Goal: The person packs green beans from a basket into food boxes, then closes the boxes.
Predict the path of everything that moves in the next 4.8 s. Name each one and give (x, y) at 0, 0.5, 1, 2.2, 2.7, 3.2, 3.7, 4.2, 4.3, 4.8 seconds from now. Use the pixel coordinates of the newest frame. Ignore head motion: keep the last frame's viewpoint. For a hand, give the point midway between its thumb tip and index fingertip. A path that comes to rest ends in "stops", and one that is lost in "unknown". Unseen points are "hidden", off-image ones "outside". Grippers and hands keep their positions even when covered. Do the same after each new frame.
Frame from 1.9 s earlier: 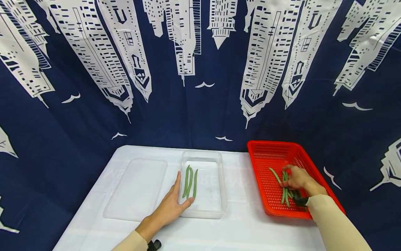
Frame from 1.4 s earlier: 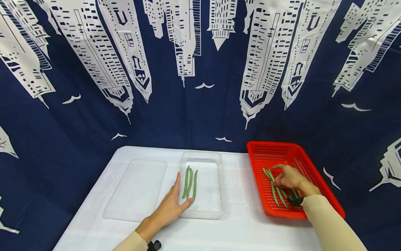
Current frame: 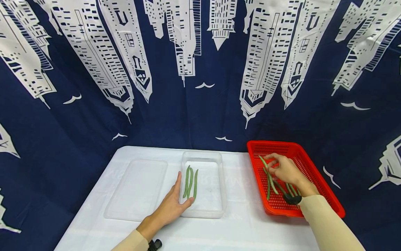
green bean: (269, 175) (264, 170) (253, 170) (220, 175) (211, 177) (206, 179) (202, 181) (202, 185) stops
right hand: (270, 164) (264, 159) (254, 160) (222, 165) (212, 165) (208, 167) (206, 168) (208, 169) (209, 168) (219, 164)

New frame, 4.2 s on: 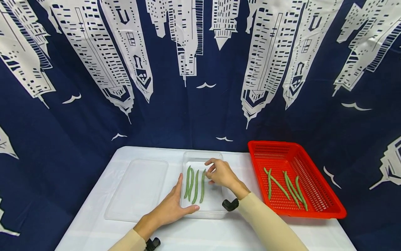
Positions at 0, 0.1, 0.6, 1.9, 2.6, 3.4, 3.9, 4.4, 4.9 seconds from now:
green bean: (269, 184) (269, 184) (269, 184) (269, 184) (270, 184) (269, 184) (269, 180) (268, 174) (263, 166)
left hand: (194, 189) (194, 189) (195, 187) (192, 177) stops
right hand: (209, 169) (210, 169) (220, 165) (265, 162) (270, 179) (270, 182) (270, 176) (266, 169) (263, 162)

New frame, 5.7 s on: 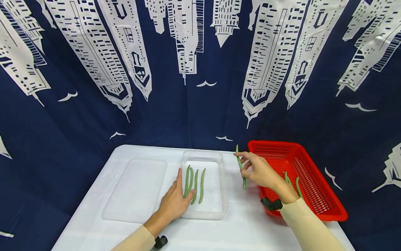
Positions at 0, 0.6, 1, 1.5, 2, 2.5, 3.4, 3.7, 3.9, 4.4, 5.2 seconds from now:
green bean: (241, 167) (220, 170) (210, 171) (202, 174) (198, 178) (199, 184) stops
right hand: (243, 163) (223, 166) (212, 168) (205, 171) (202, 175) (203, 178) (210, 174) (214, 172) (217, 171) (235, 167) (268, 164)

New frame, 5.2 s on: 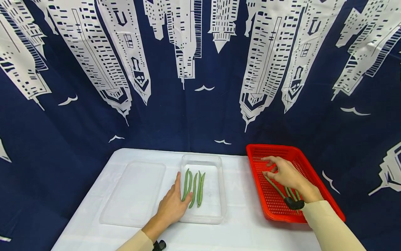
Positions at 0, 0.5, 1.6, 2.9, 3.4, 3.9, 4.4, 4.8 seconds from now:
green bean: (275, 186) (275, 186) (275, 188) (262, 177) (258, 175) (245, 173) (228, 174) (220, 175)
right hand: (266, 167) (275, 175) (278, 184) (263, 173) (257, 170) (246, 168) (231, 170) (223, 171)

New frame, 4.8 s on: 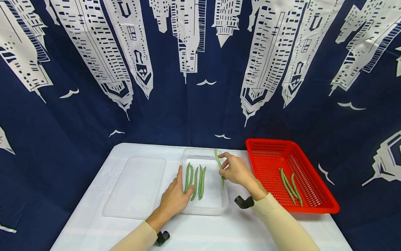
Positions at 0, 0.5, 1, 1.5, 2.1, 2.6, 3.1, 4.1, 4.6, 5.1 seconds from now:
green bean: (221, 168) (216, 171) (213, 172) (209, 183) stops
green bean: (286, 186) (286, 186) (286, 186) (286, 186) (286, 186) (286, 186) (286, 186) (282, 184) (280, 185) (279, 182)
right hand: (224, 164) (219, 166) (217, 167) (216, 167) (224, 164) (241, 163) (270, 164) (282, 179) (279, 179) (278, 174)

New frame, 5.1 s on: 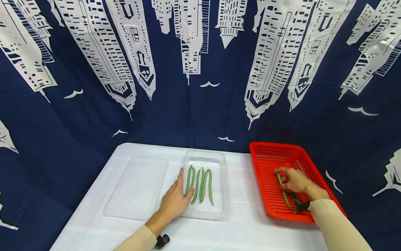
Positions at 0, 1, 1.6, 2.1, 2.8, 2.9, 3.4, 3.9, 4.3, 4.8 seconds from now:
green bean: (283, 189) (274, 176) (270, 172) (263, 171) (257, 170) (254, 169) (240, 172) (228, 175) (221, 178) (213, 187)
right hand: (282, 180) (274, 170) (269, 166) (264, 165) (258, 165) (256, 165) (243, 169) (231, 172) (224, 174) (222, 174)

